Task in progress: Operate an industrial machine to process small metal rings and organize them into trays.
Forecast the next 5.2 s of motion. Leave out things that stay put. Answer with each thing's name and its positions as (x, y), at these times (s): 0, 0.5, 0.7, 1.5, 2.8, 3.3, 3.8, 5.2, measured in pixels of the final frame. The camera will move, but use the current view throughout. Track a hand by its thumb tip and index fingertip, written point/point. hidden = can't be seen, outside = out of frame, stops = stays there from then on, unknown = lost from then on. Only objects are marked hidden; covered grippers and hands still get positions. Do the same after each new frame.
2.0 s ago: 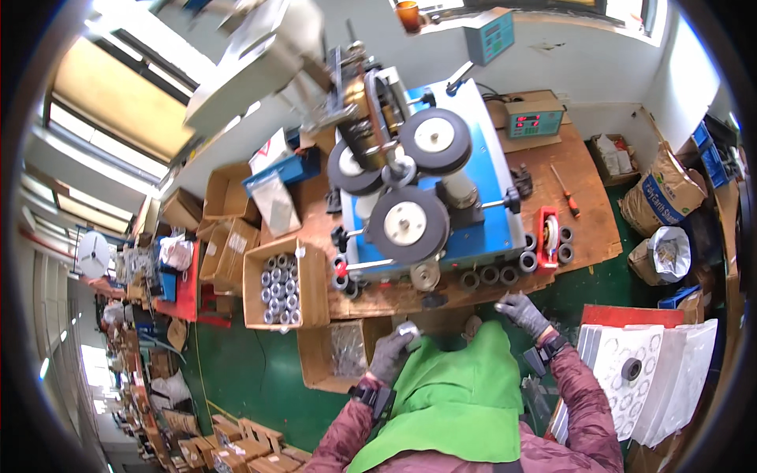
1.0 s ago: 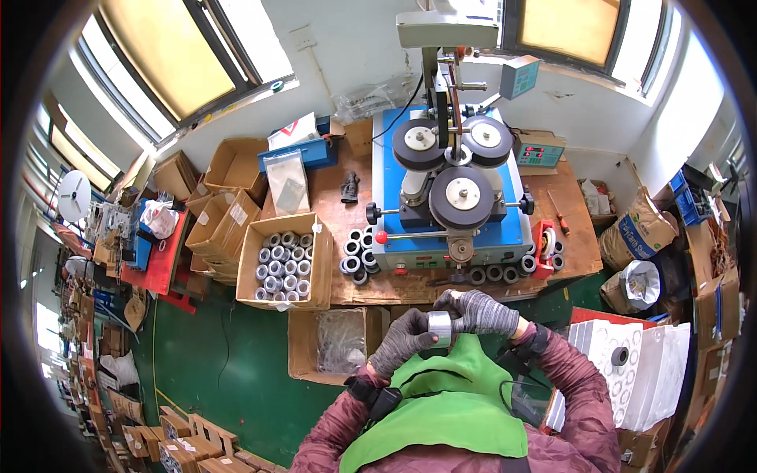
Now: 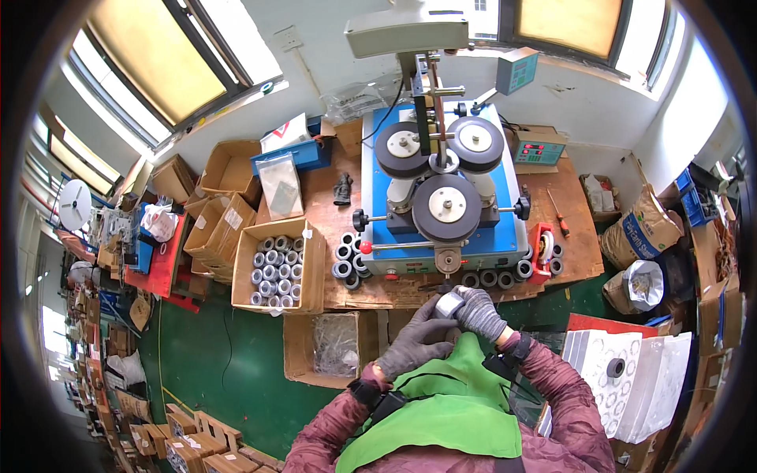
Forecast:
tape-wrapped silver ring: (450, 305) (448, 307) (451, 307) (409, 329) (428, 322) (454, 310) (434, 310) (311, 253)
left hand: (451, 344)/(451, 325) (454, 323)/(447, 302) (459, 320)/(451, 308) (416, 337)/(409, 331) (435, 329)/(429, 323) (452, 323)/(453, 304) (439, 329)/(432, 304) (318, 269)/(317, 267)
right hand: (447, 311)/(452, 299) (460, 321)/(452, 318) (466, 309)/(467, 291) (535, 274)/(544, 272) (523, 291)/(521, 295) (485, 313)/(487, 302) (464, 333)/(470, 324) (437, 331)/(441, 324)

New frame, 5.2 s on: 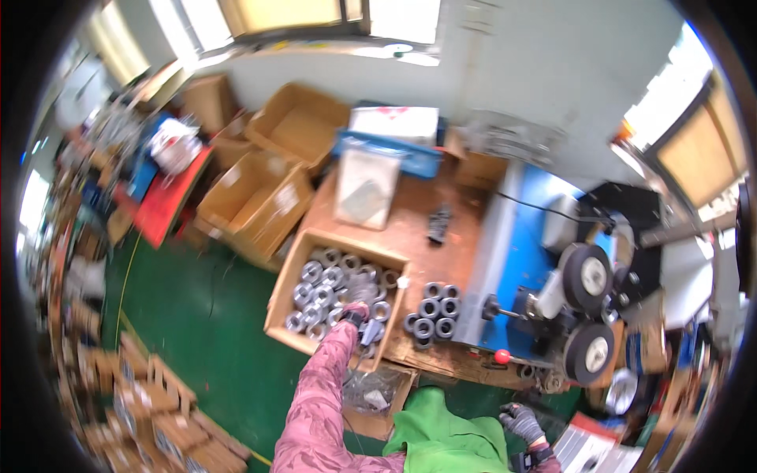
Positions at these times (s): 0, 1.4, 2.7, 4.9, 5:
dark metal ring: (595, 456) (595, 456) (595, 456) (425, 378) (378, 382)
left hand: (370, 302)/(367, 298) (485, 445)/(483, 440) (456, 439)/(459, 435) (421, 373)/(421, 369) (375, 367)/(369, 360)
right hand: (500, 418)/(502, 410) outside outside (518, 429)/(526, 412) (516, 428)/(522, 414)

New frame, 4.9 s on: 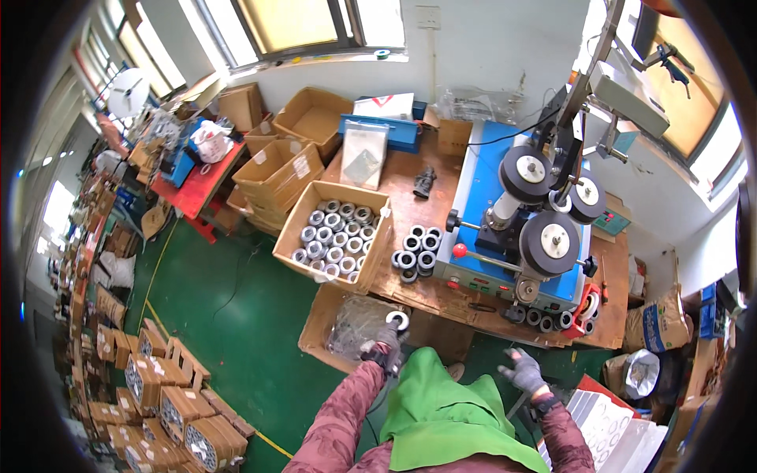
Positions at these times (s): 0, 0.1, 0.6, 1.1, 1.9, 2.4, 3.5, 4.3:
dark metal ring: (397, 320) (346, 316) (357, 281) hidden hidden hidden hidden hidden
white foam tray lid: (603, 432) (603, 432) (603, 432) (603, 432) (594, 437) (613, 436) (632, 442) hidden
left hand: (397, 320)/(398, 319) (353, 317)/(348, 312) (353, 297)/(348, 286) (431, 343)/(445, 335) (594, 376)/(589, 372) (609, 381)/(603, 379) (632, 386)/(626, 384) (650, 388)/(657, 380)
right hand: (499, 371)/(506, 352) (500, 375)/(506, 360) outside outside (523, 468)/(521, 468) outside outside unknown

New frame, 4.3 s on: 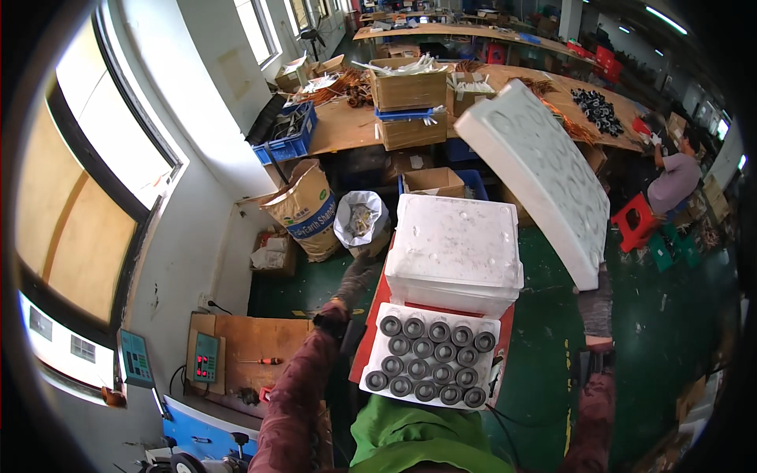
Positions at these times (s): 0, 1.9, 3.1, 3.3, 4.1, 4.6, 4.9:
white foam tray lid: (542, 180) (465, 226) (465, 234) stops
left hand: (376, 269)/(369, 249) (386, 277)/(379, 255) (395, 279)/(390, 260) (398, 281)/(393, 261) (397, 284)/(398, 274) (388, 303)/(384, 286) (398, 302)/(387, 277)
right hand: (594, 272)/(592, 258) (515, 279)/(516, 274) (526, 305)/(529, 286) (530, 302)/(529, 290) (524, 311)/(535, 292) (514, 314)/(525, 295) (517, 313)/(529, 295)

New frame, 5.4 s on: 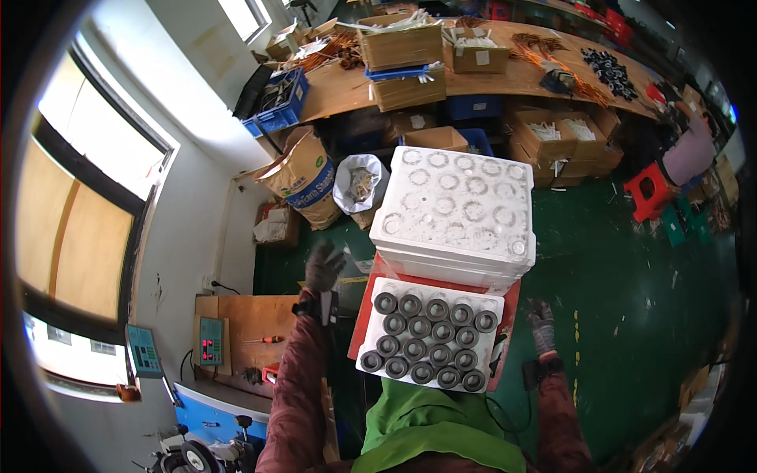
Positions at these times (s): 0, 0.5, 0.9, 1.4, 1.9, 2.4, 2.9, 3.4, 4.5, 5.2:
strip of clear packing tape: (386, 265) (386, 265) (342, 276) (350, 263) (342, 270) (334, 276) hidden hidden hidden hidden
left hand: (317, 248)/(323, 240) (333, 329)/(335, 320) (340, 389)/(346, 384) (335, 448)/(338, 442) (340, 437)/(345, 433) (351, 421)/(355, 417) (359, 435)/(362, 431) (360, 442)/(363, 438) outside outside
right hand: (529, 314)/(534, 299) (507, 330)/(502, 329) (387, 291)/(381, 280) (371, 261)/(366, 245) (407, 294)/(390, 286) (374, 262)/(377, 261) (360, 299)/(364, 294) (393, 378)/(364, 372) (395, 410)/(377, 404) (370, 380)/(360, 372)

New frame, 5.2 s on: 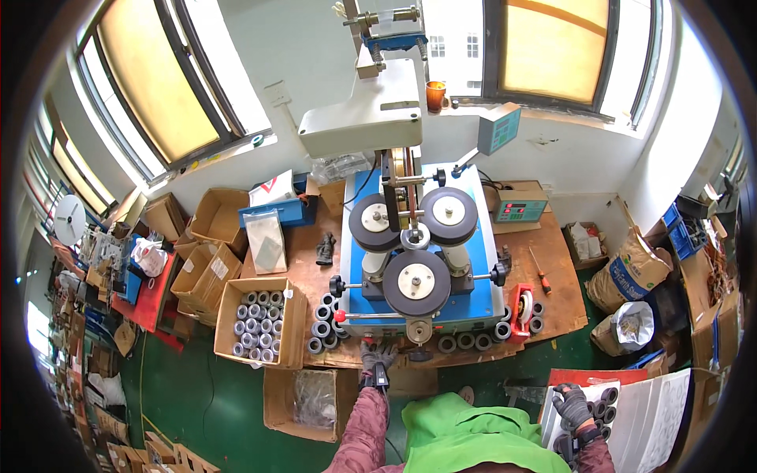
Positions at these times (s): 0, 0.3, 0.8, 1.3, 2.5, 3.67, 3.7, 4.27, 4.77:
silver ring with tape tail: (415, 236) (415, 236) (415, 236) (416, 237) (416, 241) (436, 395) (426, 395) (369, 380) (328, 365)
black roller on red-knobbed lever arm: (415, 281) (415, 281) (415, 281) (423, 285) (368, 320) stops
left hand: (362, 339)/(375, 338) (361, 341)/(375, 339) (345, 341)/(340, 333) (360, 326)/(353, 318) (416, 240)/(418, 238) (448, 396)/(449, 391) (430, 393)/(431, 389) (353, 370)/(348, 360) (338, 362)/(337, 361)
right hand: (554, 401)/(558, 390) (552, 387)/(552, 377) (524, 324)/(519, 317) (440, 257)/(432, 251) (416, 228)/(417, 227) (493, 362)/(493, 372) (499, 365)/(497, 373) (529, 418)/(525, 420) (564, 411)/(575, 406)

